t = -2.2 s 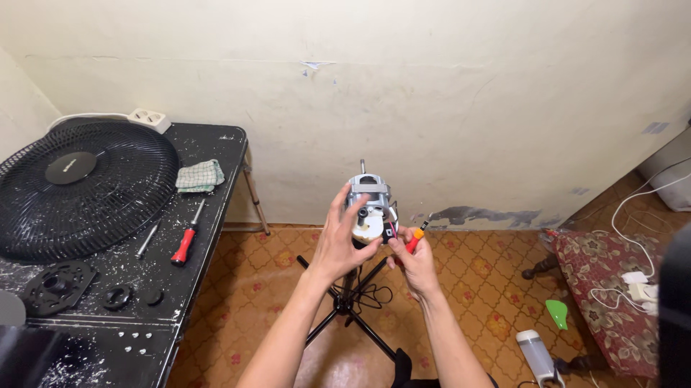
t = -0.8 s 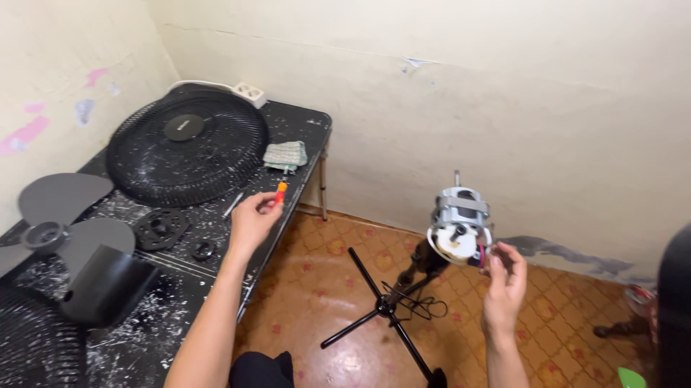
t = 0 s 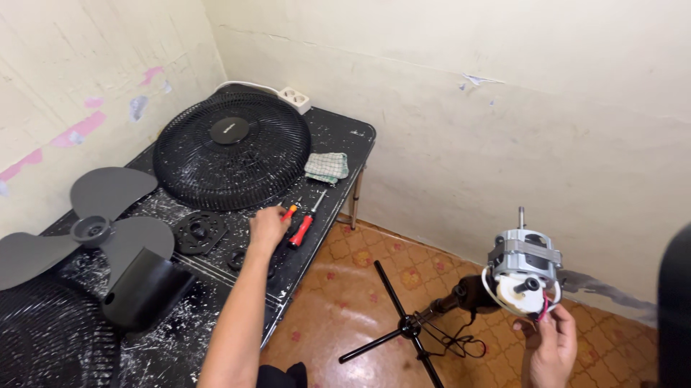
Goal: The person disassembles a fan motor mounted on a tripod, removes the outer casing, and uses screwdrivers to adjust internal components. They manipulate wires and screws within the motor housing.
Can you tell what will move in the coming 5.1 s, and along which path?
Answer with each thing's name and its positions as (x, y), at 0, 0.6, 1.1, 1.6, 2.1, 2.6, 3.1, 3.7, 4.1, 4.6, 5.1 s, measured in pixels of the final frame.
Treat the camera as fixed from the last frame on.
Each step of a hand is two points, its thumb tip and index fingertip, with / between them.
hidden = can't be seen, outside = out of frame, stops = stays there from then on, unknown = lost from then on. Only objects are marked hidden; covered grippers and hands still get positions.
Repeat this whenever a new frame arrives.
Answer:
small orange and red screwdriver: (289, 212) (295, 225) stops
fan motor on black stand: (524, 267) (515, 271) (515, 262) (518, 261) (519, 268) (521, 270) (522, 273) (521, 272) (519, 272) (514, 269) (507, 265)
small black capacitor with wires: (538, 316) (527, 319) (526, 315) (525, 311) (525, 307) (524, 310) (524, 313) (523, 311) (524, 308) (517, 305) (534, 284)
left hand: (287, 220)/(284, 212) (494, 319)/(507, 314) (545, 320)/(548, 306) (529, 317)/(572, 294) (527, 318)/(557, 268) (517, 319)/(555, 288) (522, 324)/(546, 292) (522, 324)/(541, 297) (523, 326)/(543, 297) (518, 322)/(566, 284) (520, 315)/(546, 299)
right hand: (546, 316)/(548, 301) (547, 324)/(539, 308) (540, 318)/(533, 300) (533, 319)/(529, 306) (526, 320)/(525, 311) (521, 320)/(523, 311) (519, 319)/(523, 312) (518, 319)/(528, 312) (519, 309)/(525, 308) (531, 311)/(525, 290) (545, 291)/(543, 275)

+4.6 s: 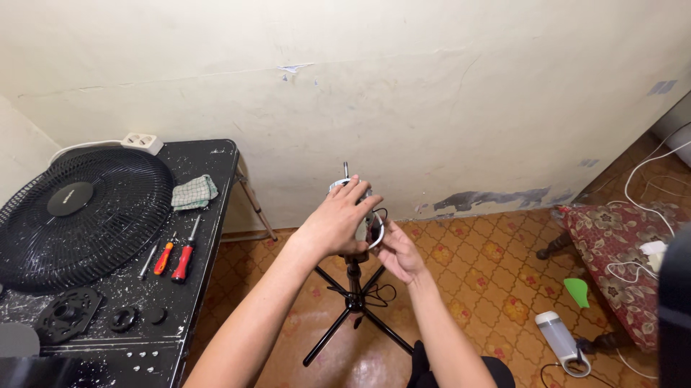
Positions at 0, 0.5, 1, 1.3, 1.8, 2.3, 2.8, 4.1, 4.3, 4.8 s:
fan motor on black stand: (351, 205) (346, 204) (342, 210) (339, 205) (339, 201) (341, 202) (349, 202) (348, 181) stops
small black capacitor with wires: (374, 232) (380, 208) (378, 188) (378, 209) hidden hidden hidden hidden hidden hidden
left hand: (361, 244)/(379, 197) (361, 238)/(375, 216) (355, 256)/(367, 225) (355, 252)/(372, 197) (361, 230)/(302, 189) (361, 233)/(309, 189) (372, 247)/(341, 220) (327, 247)/(303, 217) (307, 250)/(285, 223) (222, 256)/(220, 245)
right hand: (383, 231)/(377, 217) (388, 210)/(385, 199) (385, 186)/(381, 170) (380, 223)/(371, 198) (369, 213)/(365, 204) (374, 215)/(371, 197) (350, 212)/(348, 171) (356, 177)/(356, 154) (352, 176)/(353, 152) (352, 176)/(351, 155)

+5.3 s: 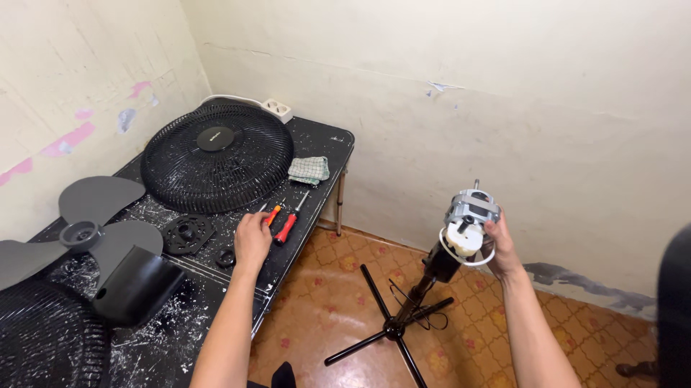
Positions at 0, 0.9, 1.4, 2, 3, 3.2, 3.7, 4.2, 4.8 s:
small orange and red screwdriver: (272, 214) (294, 185) (382, 223) (413, 250) (433, 238) (424, 232) (439, 228) (447, 228) (448, 227)
fan motor on black stand: (471, 220) (468, 222) (465, 220) (456, 241) (470, 227) (482, 222) stops
left hand: (265, 223)/(266, 215) (294, 194)/(288, 191) (382, 237)/(377, 226) (411, 265)/(416, 261) (429, 244)/(434, 245) (421, 241)/(423, 236) (437, 236)/(438, 221) (444, 235)/(446, 222) (447, 233)/(445, 220)
right hand: (486, 223)/(481, 200) (488, 225)/(480, 202) (483, 218)/(481, 200) (473, 255)/(465, 223) (481, 234)/(485, 219) (493, 229)/(498, 221) (493, 220)/(497, 208) (491, 224)/(493, 209) (490, 225)/(495, 210)

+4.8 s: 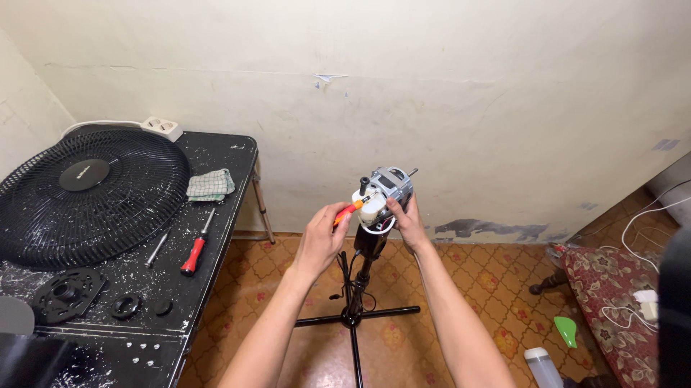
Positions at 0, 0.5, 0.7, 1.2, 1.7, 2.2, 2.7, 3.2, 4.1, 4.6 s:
small orange and red screwdriver: (349, 210) (349, 213) (348, 214) (345, 220) (357, 240) (357, 239) (359, 240) (365, 248) (359, 245) (360, 240)
left hand: (349, 217)/(345, 204) (348, 218)/(338, 211) (346, 221)/(336, 211) (345, 222)/(337, 219) (360, 246)/(349, 237) (360, 246)/(349, 238) (363, 247)/(353, 240) (368, 250)/(356, 246) (365, 245)/(353, 243) (365, 238)/(358, 240)
right hand: (391, 198)/(395, 182) (389, 202)/(395, 184) (389, 203)/(394, 185) (387, 205)/(392, 188) (386, 199)/(391, 184) (386, 200)/(392, 185) (388, 203)/(394, 186) (393, 210)/(396, 193) (394, 253)/(386, 251) (389, 235)/(376, 230)

